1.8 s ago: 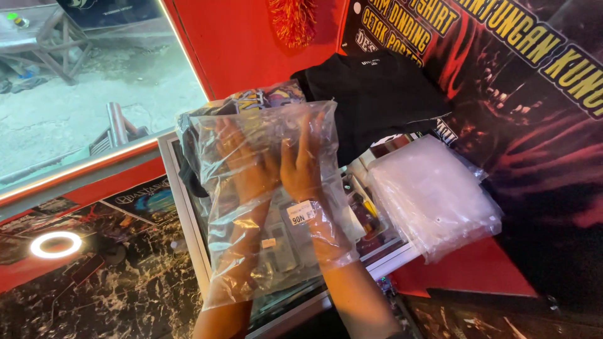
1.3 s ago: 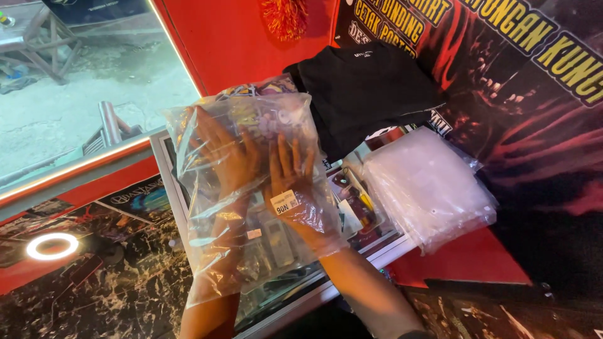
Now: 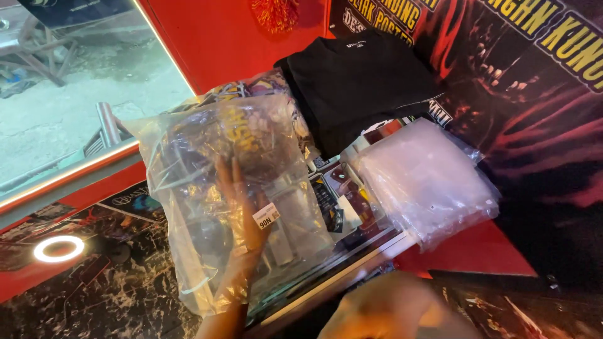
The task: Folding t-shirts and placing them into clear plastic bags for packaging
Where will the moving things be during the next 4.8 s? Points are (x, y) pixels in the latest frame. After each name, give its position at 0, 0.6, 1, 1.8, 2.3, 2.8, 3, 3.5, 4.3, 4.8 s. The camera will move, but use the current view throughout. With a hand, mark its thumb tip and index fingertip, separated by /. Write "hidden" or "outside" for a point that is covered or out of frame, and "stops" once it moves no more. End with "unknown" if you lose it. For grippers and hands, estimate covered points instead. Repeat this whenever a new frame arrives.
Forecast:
clear plastic bag with white label: (236, 202) (246, 211) (246, 215) (245, 216) (244, 200) (250, 193) stops
black t-shirt with white line-art print: (358, 85) (358, 85) (358, 85) (358, 85) (364, 75) (366, 70) (371, 62) (366, 66) (377, 64) (368, 64)
left hand: (256, 188)/(231, 160) (282, 214)/(273, 184) (284, 214)/(284, 193) (285, 229)/(287, 214) (301, 275)/(282, 237) (301, 188)/(283, 143) (293, 162)/(274, 126) (289, 159)/(268, 125) (299, 152)/(292, 123) (314, 118)/(326, 116)

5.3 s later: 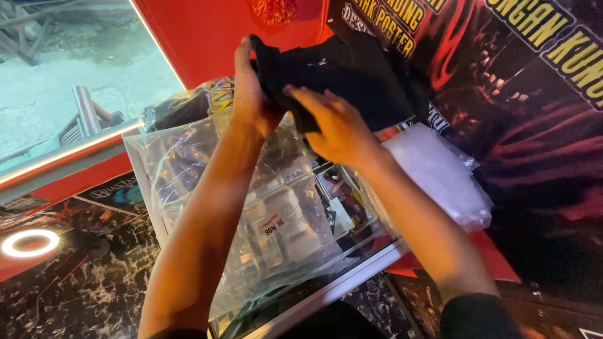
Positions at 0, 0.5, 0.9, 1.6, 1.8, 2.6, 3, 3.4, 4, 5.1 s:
black t-shirt with white line-art print: (334, 80) (364, 63) (373, 78) (362, 64) (358, 58) (370, 52) (344, 145) (331, 246) (319, 256) (406, 308)
left hand: (256, 42)/(288, 61) (322, 23)/(313, 2) (369, 65)/(372, 53) (337, 127)/(358, 65) (349, 120)/(359, 59) (354, 79)/(355, 37) (310, 201)/(285, 154) (306, 326)/(288, 282) (300, 307)/(285, 267) (258, 275)/(258, 256)
right hand: (308, 127)/(288, 88) (388, 69)/(386, 63) (404, 99)/(426, 88) (381, 121)/(378, 88) (373, 111)/(366, 80) (386, 78)/(386, 51) (391, 224)/(325, 213) (391, 239)/(344, 227) (313, 318)/(327, 245) (391, 297)/(387, 259)

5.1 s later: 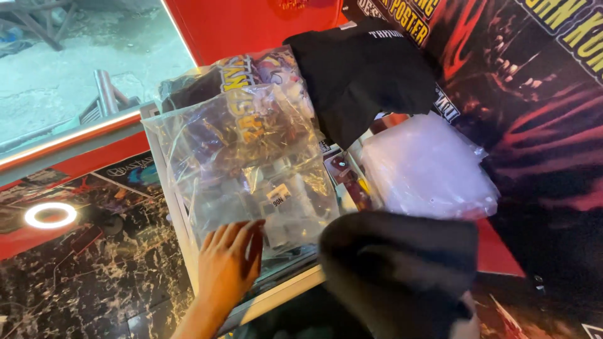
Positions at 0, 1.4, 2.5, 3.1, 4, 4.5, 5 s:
clear plastic bag with white label: (240, 174) (264, 125) (271, 127) (258, 127) (244, 142) (238, 155) (233, 159)
black t-shirt with white line-art print: (400, 268) (307, 209) (324, 173) (308, 174) (281, 161) (271, 155) (263, 155)
left hand: (260, 237)/(262, 219) (262, 187)/(266, 176) (289, 193)/(291, 183) (275, 190)/(281, 182) (313, 197)/(314, 169) (323, 248)/(338, 236) (349, 235)/(346, 213)
right hand: (387, 260)/(386, 225) (324, 212)/(328, 197) (296, 171)/(290, 157) (293, 183)/(280, 156) (250, 141)/(247, 117) (255, 125)/(247, 95) (251, 138)/(227, 122)

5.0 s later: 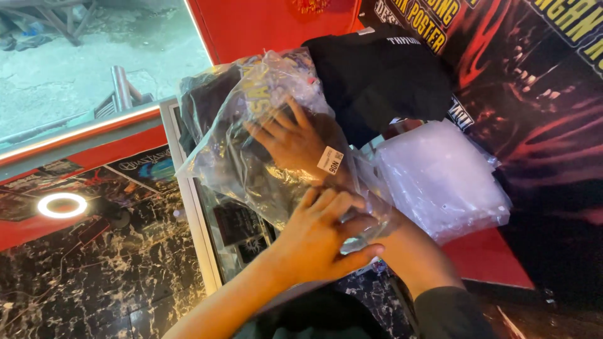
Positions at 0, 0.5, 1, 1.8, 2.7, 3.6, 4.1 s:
clear plastic bag with white label: (283, 151) (296, 158) (285, 152) (285, 150) (288, 135) (273, 128) (276, 133)
black t-shirt with white line-art print: (283, 155) (291, 167) (282, 162) (281, 156) (286, 142) (275, 131) (275, 135)
left hand: (370, 235)/(367, 214) (244, 101)/(243, 105) (248, 93)/(238, 83) (254, 103)/(234, 77) (271, 96)/(256, 56) (357, 207)/(355, 170) (320, 214)/(306, 177)
right hand: (272, 138)/(250, 121) (271, 134)/(263, 126) (273, 118)/(273, 68) (276, 91)/(281, 86) (282, 94)/(289, 65) (243, 155)/(252, 102) (251, 142)/(260, 98)

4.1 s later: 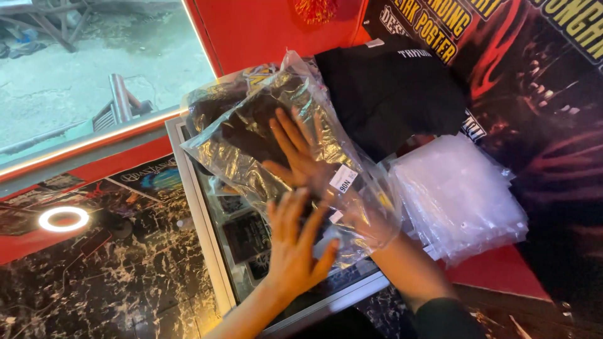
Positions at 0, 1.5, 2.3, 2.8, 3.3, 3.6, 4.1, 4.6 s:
clear plastic bag with white label: (290, 158) (291, 174) (286, 251) (283, 262) (306, 100) (278, 115) (263, 110) (242, 124)
black t-shirt with white line-art print: (287, 158) (295, 178) (288, 255) (294, 259) (315, 69) (285, 105) (272, 101) (253, 117)
left hand: (338, 242)/(323, 205) (275, 222)/(239, 203) (240, 293)/(237, 270) (180, 270)/(215, 237) (182, 10)/(210, 6) (201, 73)/(194, 65) (173, 74)/(162, 49) (192, 91)/(149, 55)
right hand: (262, 166)/(271, 121) (414, 184)/(416, 166) (367, 250)/(352, 227) (410, 261)/(364, 239) (359, 153)/(386, 94) (254, 170)/(267, 155) (305, 135)/(302, 139) (276, 131)/(274, 114)

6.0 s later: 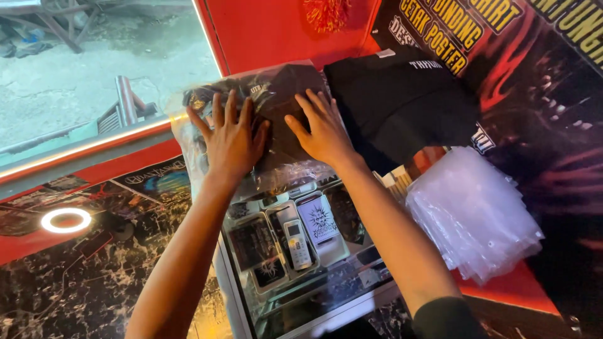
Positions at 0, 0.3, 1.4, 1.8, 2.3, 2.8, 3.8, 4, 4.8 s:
black t-shirt with white lettering: (403, 105) (403, 105) (403, 105) (403, 105) (403, 105) (403, 106) (363, 159) (361, 161) (347, 198)
left hand: (267, 124)/(251, 96) (328, 160)/(328, 135) (336, 189)/(340, 178) (335, 189)/(339, 179) (340, 178)/(342, 160) (363, 150)/(364, 148) (330, 183)/(328, 160) (331, 191)/(315, 156) (300, 212)/(299, 186)
right hand: (287, 119)/(296, 95) (357, 136)/(365, 115) (379, 172)/(384, 127) (376, 173)/(386, 130) (385, 164)/(388, 133) (423, 139)/(425, 122) (400, 143)/(423, 130) (403, 142)/(422, 126) (399, 187)/(411, 156)

